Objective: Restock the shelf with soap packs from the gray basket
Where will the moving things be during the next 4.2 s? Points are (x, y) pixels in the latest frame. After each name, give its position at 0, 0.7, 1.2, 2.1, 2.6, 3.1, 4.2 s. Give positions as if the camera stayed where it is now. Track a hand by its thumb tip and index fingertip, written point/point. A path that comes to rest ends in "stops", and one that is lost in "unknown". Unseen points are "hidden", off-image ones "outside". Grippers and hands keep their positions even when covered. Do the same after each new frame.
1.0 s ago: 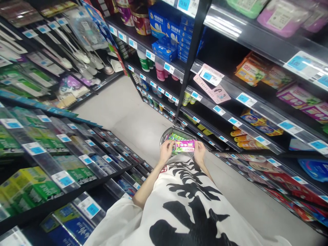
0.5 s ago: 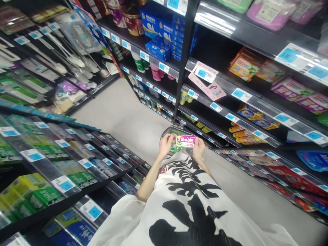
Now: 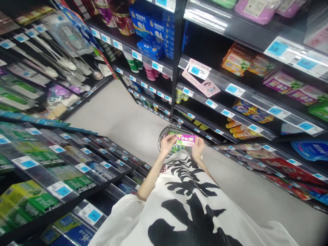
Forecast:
pink soap pack: (186, 140) (185, 139) (188, 149) (191, 146) (217, 146) (250, 145) hidden
left hand: (177, 138)/(176, 136) (174, 136)/(174, 134) (189, 137)/(192, 137) (192, 137)/(194, 134) (203, 134)/(204, 128) (245, 150)/(262, 143) (306, 103)/(302, 97)
right hand: (197, 137)/(195, 139) (198, 138)/(196, 139) (184, 148)/(185, 144) (188, 142)/(190, 139) unknown

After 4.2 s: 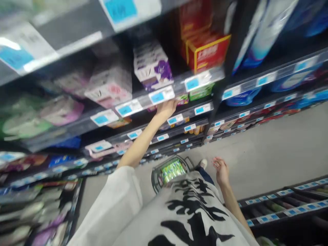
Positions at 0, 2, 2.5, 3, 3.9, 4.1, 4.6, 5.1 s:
pink soap pack: hidden hidden hidden (167, 166) (163, 163) (160, 162) (143, 112) (157, 106)
left hand: (178, 100)/(176, 95) (161, 174)/(161, 173) unknown

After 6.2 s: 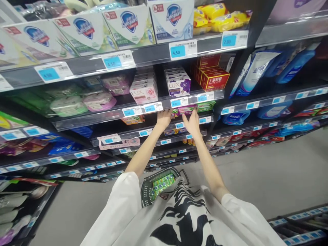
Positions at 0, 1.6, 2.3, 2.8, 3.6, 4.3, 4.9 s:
green soap pack: hidden hidden hidden hidden (157, 196) (131, 194) (113, 193)
left hand: (174, 117)/(173, 109) (162, 227)/(162, 227) (155, 231)/(152, 226) (157, 226)/(156, 223) (162, 216)/(166, 216) (123, 195)/(126, 189) (103, 203)/(102, 194)
right hand: (184, 114)/(195, 107) (164, 186)/(163, 184) (149, 201)/(149, 191) (151, 198)/(151, 195) (162, 201)/(154, 189) (134, 208)/(133, 182) (116, 191)/(122, 182)

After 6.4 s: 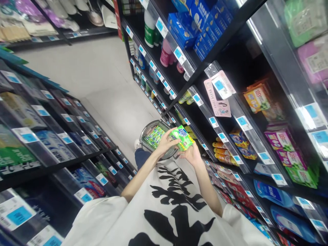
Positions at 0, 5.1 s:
left hand: (181, 141)/(178, 128) (151, 142)/(148, 137)
right hand: (191, 138)/(179, 141) (174, 170)/(174, 174)

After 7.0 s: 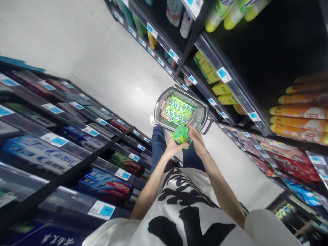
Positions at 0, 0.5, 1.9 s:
green soap pack: (181, 135) (172, 133) (264, 117)
left hand: (188, 145)/(183, 132) (169, 138)/(177, 125) (253, 85)/(263, 49)
right hand: (190, 131)/(187, 125) (195, 130)/(192, 124) (276, 130)/(268, 104)

